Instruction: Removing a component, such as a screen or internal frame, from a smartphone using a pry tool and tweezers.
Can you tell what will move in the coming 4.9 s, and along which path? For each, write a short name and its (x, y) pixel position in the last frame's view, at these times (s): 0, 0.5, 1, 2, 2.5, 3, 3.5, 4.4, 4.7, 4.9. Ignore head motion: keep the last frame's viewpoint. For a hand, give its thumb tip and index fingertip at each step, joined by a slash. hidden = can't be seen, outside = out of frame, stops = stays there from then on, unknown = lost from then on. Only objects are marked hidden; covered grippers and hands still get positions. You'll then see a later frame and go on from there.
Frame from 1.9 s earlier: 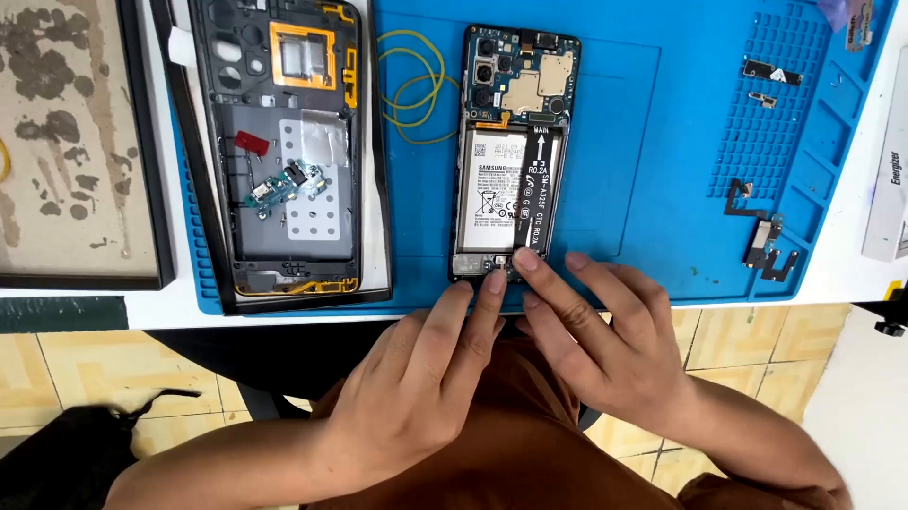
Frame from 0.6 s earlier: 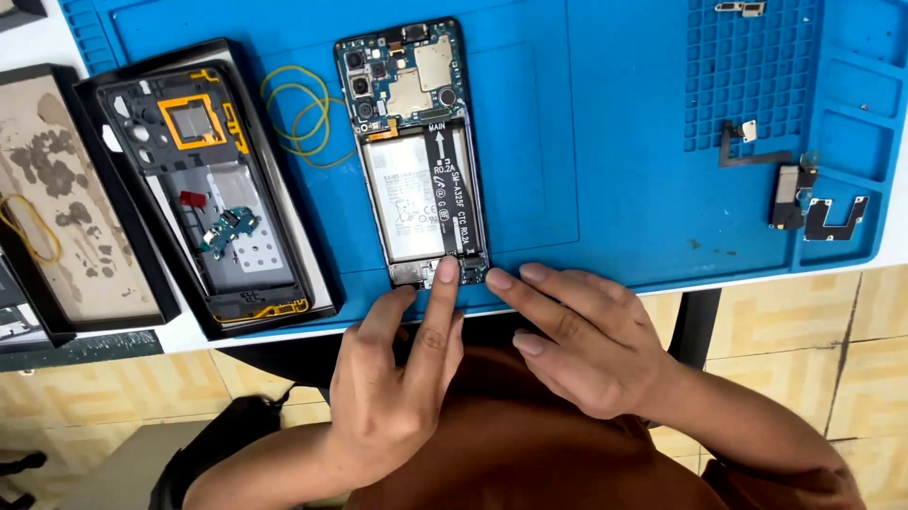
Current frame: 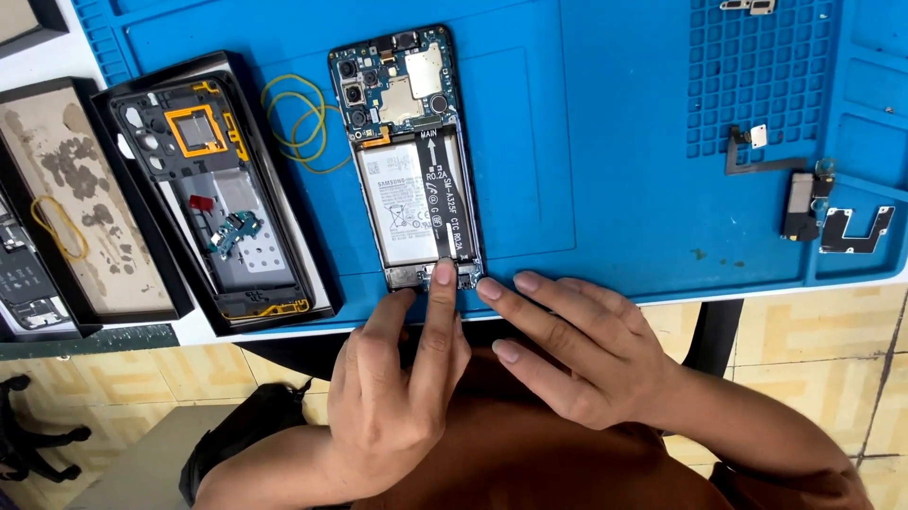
metal tweezers with orange end: hidden hidden hidden (774, 397) (572, 427) (519, 337) (510, 335) stops
left hand: (446, 302)/(445, 275) (442, 323)/(447, 277) (451, 345)/(458, 311) (411, 341)/(395, 335) (430, 309)/(443, 267) (442, 293)/(438, 264) (427, 300)/(441, 265) (422, 301)/(451, 266) (422, 304)/(450, 267) (425, 309)/(451, 267)
right hand: (497, 354)/(506, 348) (522, 368)/(528, 362) outside unknown

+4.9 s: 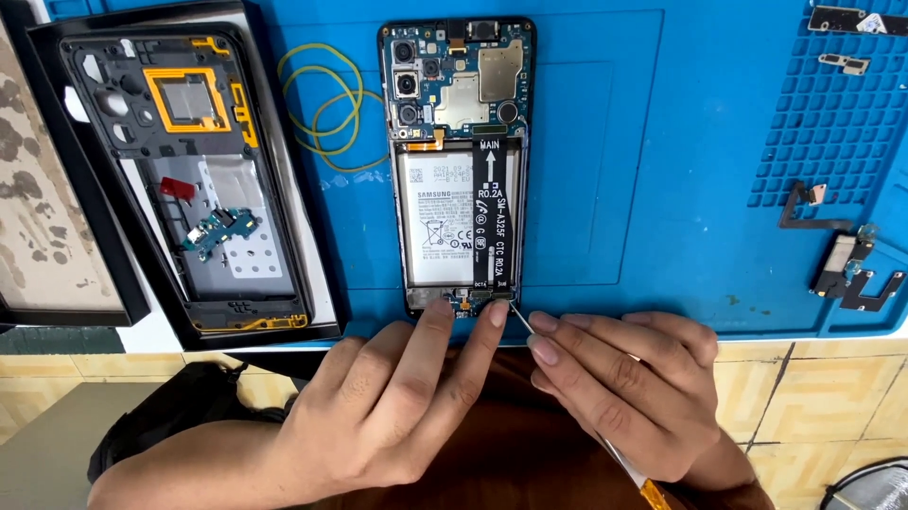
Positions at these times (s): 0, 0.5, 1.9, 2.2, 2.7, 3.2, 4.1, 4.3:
metal tweezers with orange end: (596, 422) (595, 422) (623, 428) (625, 439) (630, 467) (636, 499) (637, 492) (635, 487)
left hand: (466, 357)/(498, 311) (466, 350)/(500, 310) (489, 340)/(484, 294) (479, 342)/(483, 302) (474, 353)/(455, 312) (491, 378)/(478, 334) (510, 373)/(486, 329) (504, 388)/(481, 330)
right hand: (534, 360)/(539, 343) (543, 359)/(538, 342) (546, 369)/(548, 342) (541, 368)/(550, 347) (537, 383)/(553, 364) (544, 399)/(549, 378) (547, 390)/(554, 373) (546, 388)/(553, 371)

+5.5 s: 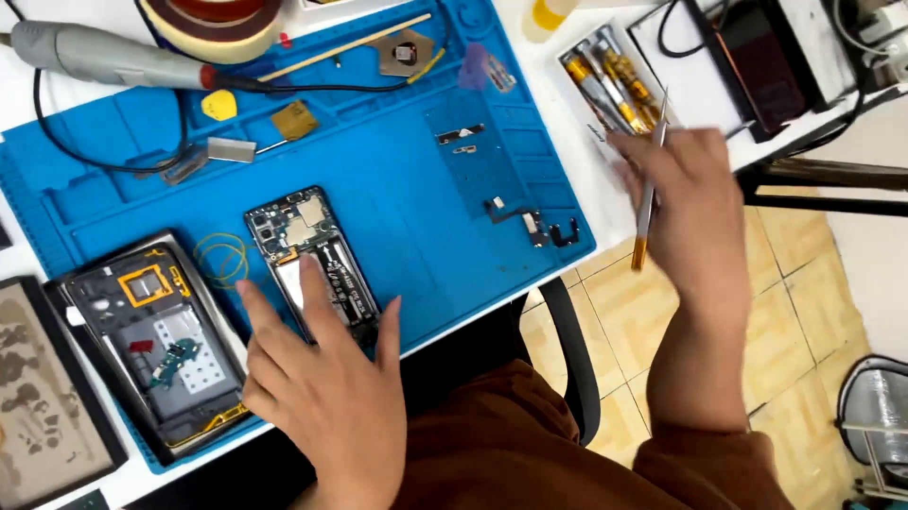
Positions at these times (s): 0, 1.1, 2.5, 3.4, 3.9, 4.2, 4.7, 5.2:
opened Samsung smartphone: (312, 266) (349, 290) (428, 379) (356, 329) (364, 311) (381, 295) (378, 296) (385, 300)
metal tweezers with orange end: (650, 184) (615, 119) stops
left hand: (396, 296)/(303, 262) (393, 466)/(229, 420) outside (372, 459)/(306, 406) (435, 482)/(309, 404) (424, 475)/(313, 397) (398, 477)/(305, 386) (407, 485)/(318, 390)
right hand: (620, 167)/(617, 133) (405, 397)/(384, 335) (439, 486)/(444, 432) (433, 462)/(407, 396) (432, 442)/(414, 371) (433, 429)/(417, 358) (425, 415)/(408, 349) (435, 418)/(414, 353)

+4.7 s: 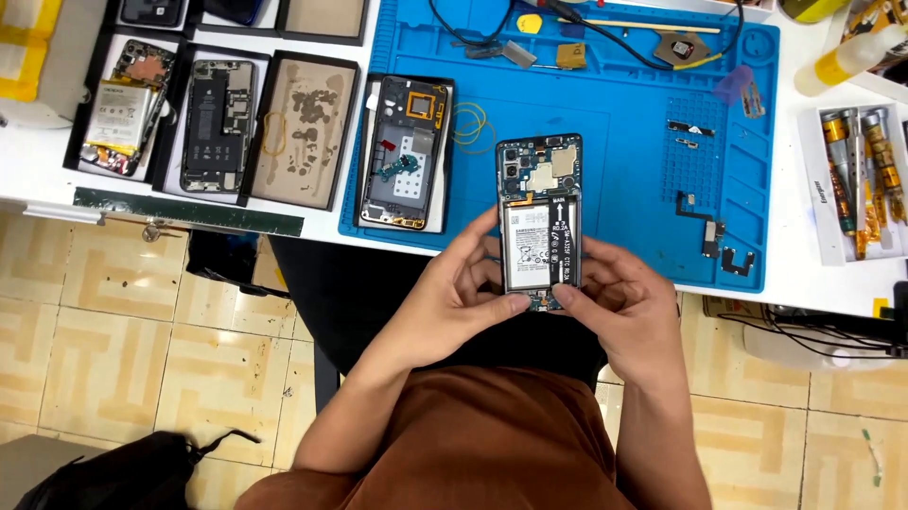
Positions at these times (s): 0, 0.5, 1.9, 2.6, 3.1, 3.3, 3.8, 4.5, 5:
opened Samsung smartphone: (541, 222) (547, 228) (614, 281) (570, 210) (556, 187) (560, 198) (559, 189) (540, 230) (557, 276)
black multi-head charging cable: hidden hidden hidden outside outside outside outside (544, 479) (641, 434)
left hand: (527, 305)/(502, 203) (530, 314)/(511, 209) (616, 297)/(616, 266) (583, 231)/(572, 182) (567, 202)/(557, 155) (566, 209)/(563, 178) (571, 227)/(565, 172) (537, 273)/(557, 229) (567, 322)/(574, 280)
right hand: (558, 292)/(578, 235) (564, 300)/(581, 240) (669, 351)/(621, 313) outside outside outside outside (573, 498)/(539, 411) (622, 423)/(600, 405)

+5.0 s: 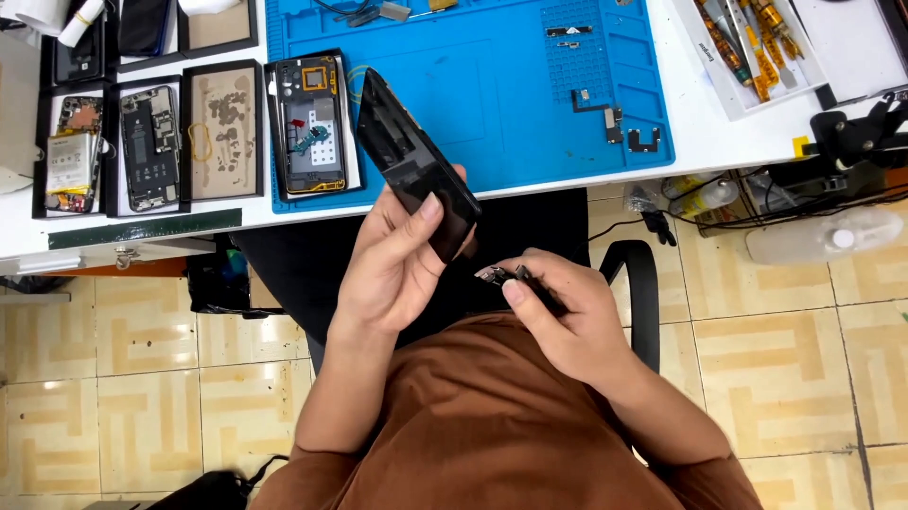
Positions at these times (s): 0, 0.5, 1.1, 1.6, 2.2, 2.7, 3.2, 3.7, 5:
opened Samsung smartphone: (417, 163) (420, 175) (418, 177) (422, 179) (410, 173) (440, 143) (482, 96) (473, 103) (465, 106)
black multi-head charging cable: (528, 286) (512, 281) (507, 289) (514, 288) (514, 273) (530, 244) (515, 209) (506, 215) (498, 215)
left hand: (435, 201)/(440, 167) (439, 220)/(441, 185) (437, 225)/(438, 187) (444, 225)/(444, 186) (453, 221)/(429, 167) (480, 196)/(448, 121) (493, 150)/(483, 54) (487, 158)/(470, 60) (484, 155)/(457, 65)
right hand: (508, 280)/(486, 270) (508, 278)/(482, 261) (495, 290)/(491, 270) (497, 286)/(493, 265) (502, 273)/(499, 256) (520, 243)/(527, 220) (563, 328)/(561, 328) (553, 303)/(566, 328) (551, 299)/(551, 319)

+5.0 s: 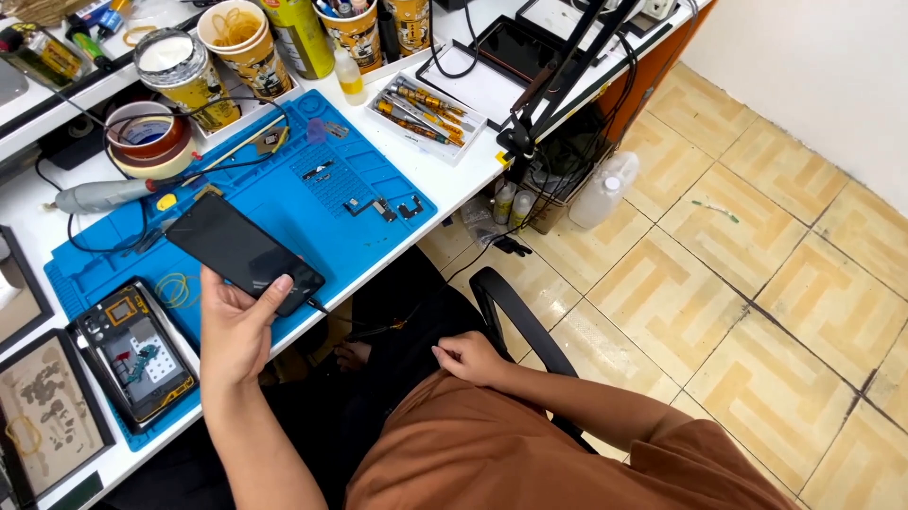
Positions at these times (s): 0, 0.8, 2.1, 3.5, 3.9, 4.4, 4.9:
opened Samsung smartphone: (245, 254) (238, 254) (252, 250) (233, 267) (232, 266) (233, 269) (228, 254)
black multi-head charging cable: (326, 312) (315, 313) (331, 315) (298, 328) (297, 328) (296, 332) hidden
left hand: (283, 277)/(223, 231) (275, 279)/(207, 230) (286, 276)/(231, 225) (268, 292)/(213, 245) (268, 291)/(213, 245) (267, 295)/(215, 247) (242, 289)/(182, 243)
right hand: (437, 348)/(449, 364) (429, 349)/(443, 366) (437, 348)/(451, 364) (424, 355)/(436, 376) (423, 356)/(435, 375) (414, 369)/(429, 379) (101, 366)/(66, 382)

